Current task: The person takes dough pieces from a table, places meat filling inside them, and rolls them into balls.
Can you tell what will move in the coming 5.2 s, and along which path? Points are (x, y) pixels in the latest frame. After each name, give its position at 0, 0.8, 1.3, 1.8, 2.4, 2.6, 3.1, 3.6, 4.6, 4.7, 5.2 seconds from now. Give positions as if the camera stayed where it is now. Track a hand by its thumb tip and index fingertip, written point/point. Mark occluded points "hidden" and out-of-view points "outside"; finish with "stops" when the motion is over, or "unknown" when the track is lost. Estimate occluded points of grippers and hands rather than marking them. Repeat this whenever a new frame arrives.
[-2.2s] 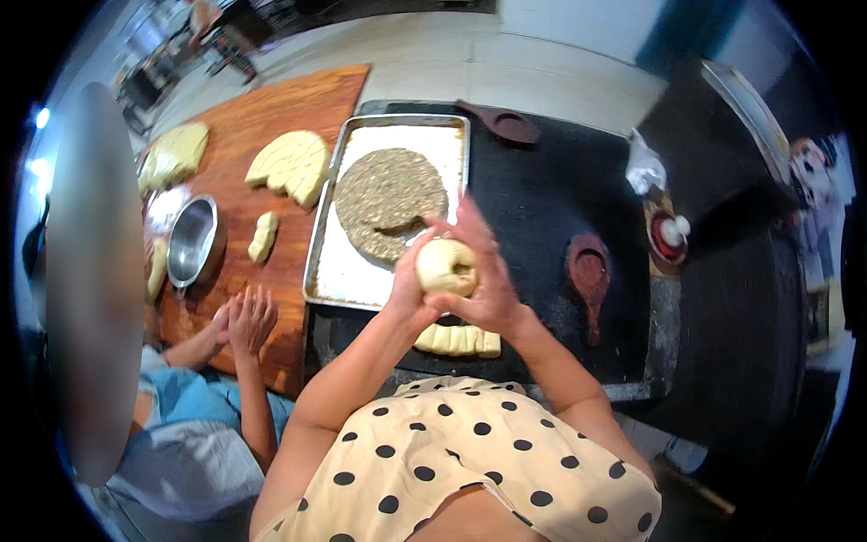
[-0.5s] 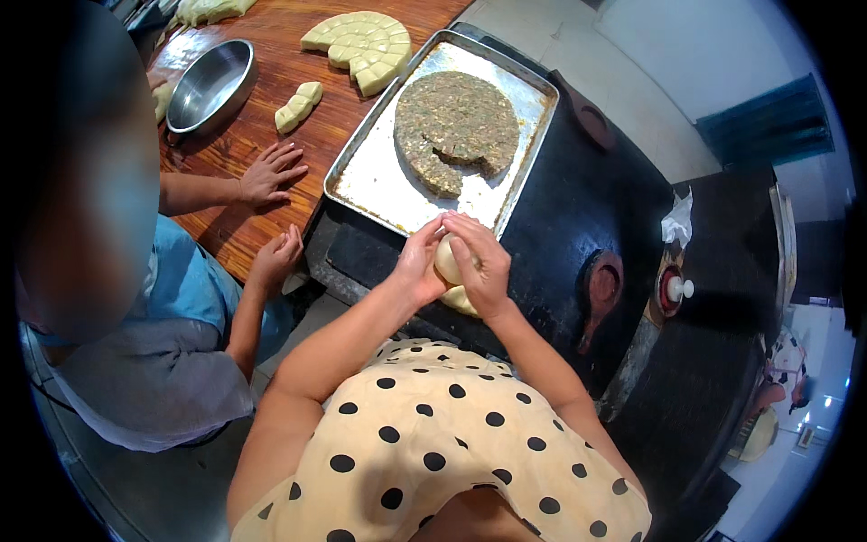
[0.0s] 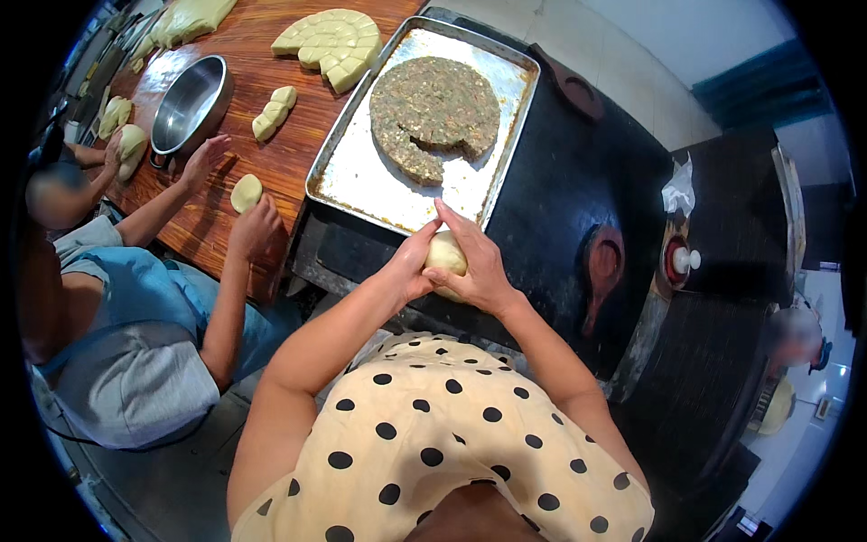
filled dough ball: (446, 256) (483, 254) (576, 201) stops
pale dough piece: (496, 299) (496, 299) (496, 299) (509, 301) (530, 302) (526, 303) stops
left hand: (437, 217)/(459, 227) (470, 225)/(490, 233) (460, 308)/(463, 287) (468, 305)/(489, 281) (505, 319)/(522, 306) (488, 326)/(504, 322) (487, 318)/(499, 317) (476, 320)/(481, 318) (455, 328)/(458, 325) (449, 329)/(453, 327) (466, 308)/(470, 297)
right hand: (430, 259)/(437, 212) (517, 221)/(497, 226) (548, 227)/(565, 207) (503, 310)/(522, 295) (543, 268)/(559, 267) (518, 278)/(547, 267) (518, 273)/(548, 258) (530, 261)/(553, 249) (529, 283)/(552, 273) (534, 286)/(555, 278) (524, 300)/(531, 297)

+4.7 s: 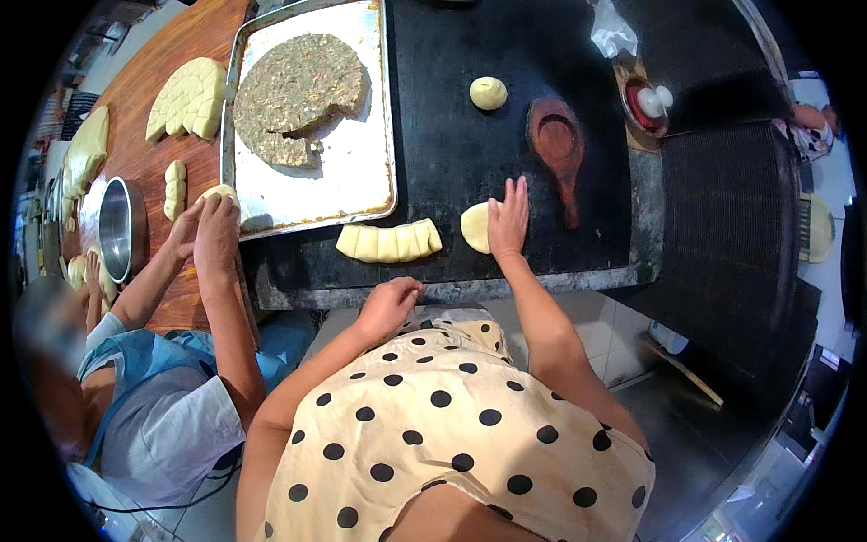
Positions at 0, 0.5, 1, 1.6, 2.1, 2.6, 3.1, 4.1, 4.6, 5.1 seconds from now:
pale dough piece: (481, 226) (482, 228) (360, 255) (303, 270) (304, 270) (305, 266) (299, 227) (334, 210) (353, 203) (351, 198)
chunk of meat filling: hidden hidden hidden hidden hidden (326, 165) (306, 200) (339, 200) (362, 196) (361, 194)
left hand: (414, 292)/(419, 287) (418, 264)/(419, 250) (365, 250)/(379, 241) (308, 269)/(321, 258) (308, 269)/(319, 256) (303, 264)/(313, 252) (283, 214)/(305, 198) (311, 198)/(327, 179) (349, 186)/(352, 173) (336, 183)/(348, 171)
right hand: (490, 202)/(510, 183) (486, 222)/(494, 215) (373, 184)/(375, 180) (334, 170)/(329, 135) (320, 170)/(319, 137) (328, 182)/(324, 150) (299, 225)/(305, 186) (372, 164)/(350, 162) (372, 163)/(358, 156) (361, 165)/(355, 159)

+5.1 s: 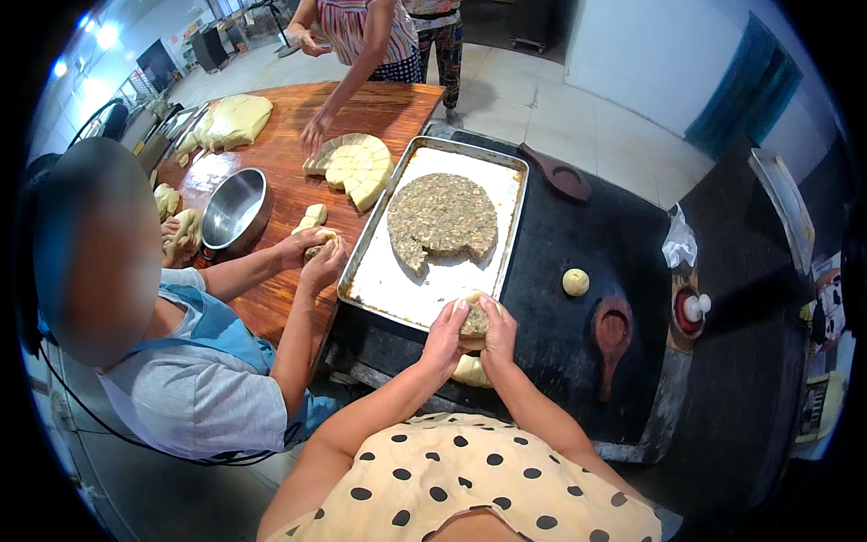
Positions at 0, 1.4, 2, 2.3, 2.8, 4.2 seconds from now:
pale dough piece: (471, 318) (453, 311) (467, 303) (461, 306) (474, 305) (481, 309)
chunk of meat filling: (473, 320) (453, 310) (469, 307) (459, 306) (474, 305) (483, 306)
left hand: (463, 303)/(471, 300) (439, 285)/(457, 288) (459, 268)/(468, 275) (446, 276)/(465, 284) (466, 270)/(470, 275) (471, 277)/(479, 273)
right hand: (483, 300)/(478, 294) (471, 291)/(466, 279) (487, 287)/(478, 278) (487, 282)/(475, 269) (489, 274)/(488, 257) (507, 278)/(486, 263)

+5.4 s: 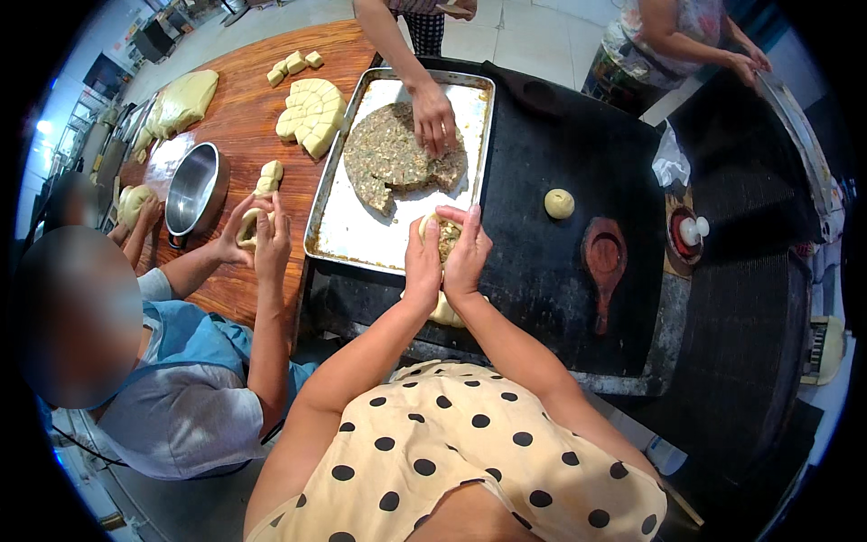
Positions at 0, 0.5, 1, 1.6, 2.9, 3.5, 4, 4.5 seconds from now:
pale dough piece: (443, 238) (450, 239) (457, 254) (471, 266) (457, 267) (452, 266) (459, 269) (483, 284)
chunk of meat filling: (447, 237) (450, 237) (458, 252) (476, 269) hidden hidden hidden hidden
left hand: (428, 222)/(435, 218) (447, 228)/(445, 214) (464, 253)/(462, 225) (468, 249)/(474, 229) (435, 218)/(474, 217) (436, 221)/(478, 217) (449, 227)/(491, 222) (474, 222)/(513, 234)
right hand: (475, 210)/(439, 213) (427, 263)/(466, 201) (436, 278)/(475, 211) (449, 275)/(465, 226) (453, 263)/(458, 247) (445, 260)/(451, 235) (448, 262)/(461, 228) (481, 266)/(472, 241)

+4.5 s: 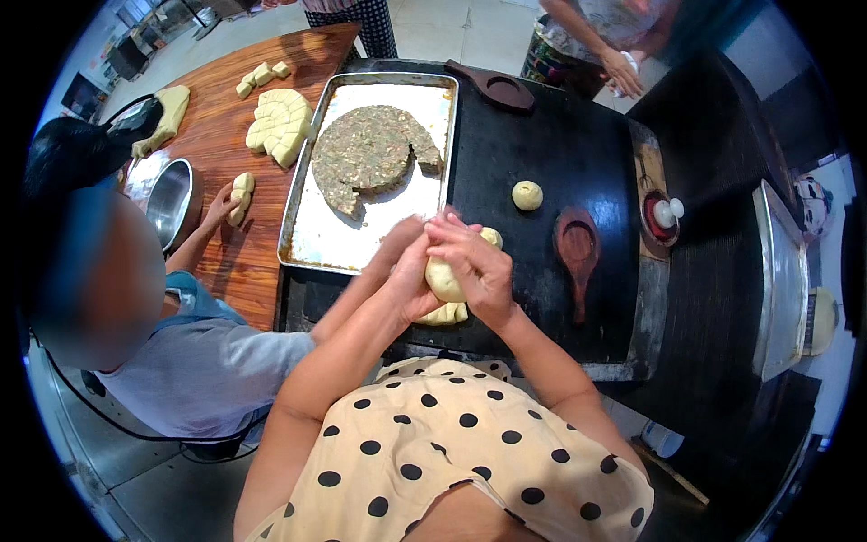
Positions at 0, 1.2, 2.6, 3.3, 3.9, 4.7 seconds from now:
pale dough piece: (447, 276) (436, 286) (505, 290) (449, 282) (589, 200) (548, 204)
left hand: (436, 216)/(476, 226) (421, 241)/(449, 246) (481, 284)/(484, 275) (437, 249)/(460, 254) (441, 329)/(445, 296) (432, 330)/(436, 299)
right hand: (442, 257)/(431, 233) (436, 273)/(424, 250) (508, 252)/(483, 236) (470, 248)/(463, 229) (618, 183)/(622, 167) (438, 318)/(454, 294)

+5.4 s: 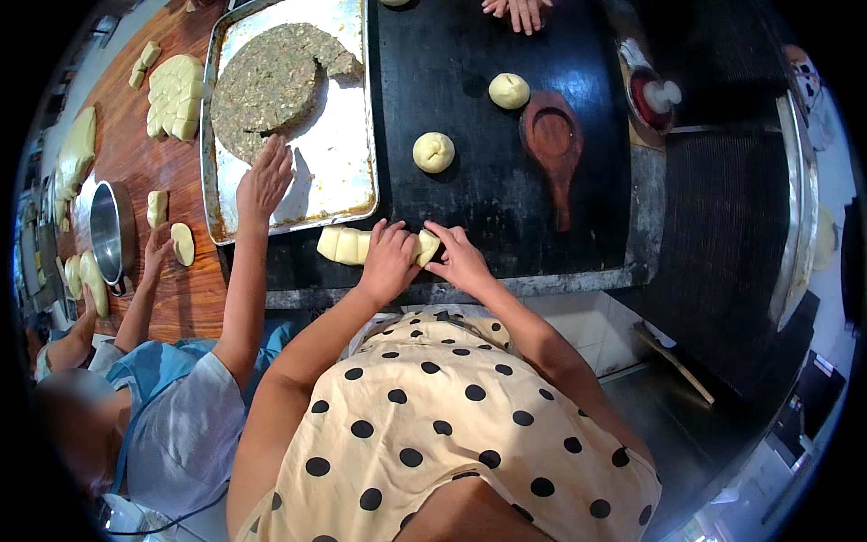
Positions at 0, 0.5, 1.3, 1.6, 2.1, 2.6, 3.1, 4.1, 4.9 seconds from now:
pale dough piece: (427, 247) (472, 244) (465, 243) (465, 238) (461, 242) (455, 241) (427, 271) (313, 322) (318, 326)
left hand: (415, 270)/(417, 237) (470, 260)/(460, 241) (433, 269)/(432, 260) (439, 278)/(438, 265) (451, 264)/(451, 271) (426, 276)/(430, 280) (432, 288)/(432, 240) (316, 328)/(322, 316) (323, 332)/(328, 320)
right hand: (429, 269)/(432, 232) (480, 248)/(488, 226) (436, 212)/(456, 177) (441, 231)/(459, 196) (469, 219)/(493, 191) (450, 214)/(474, 184) (449, 274)/(448, 263) (261, 176)/(278, 141) (250, 164)/(272, 133)

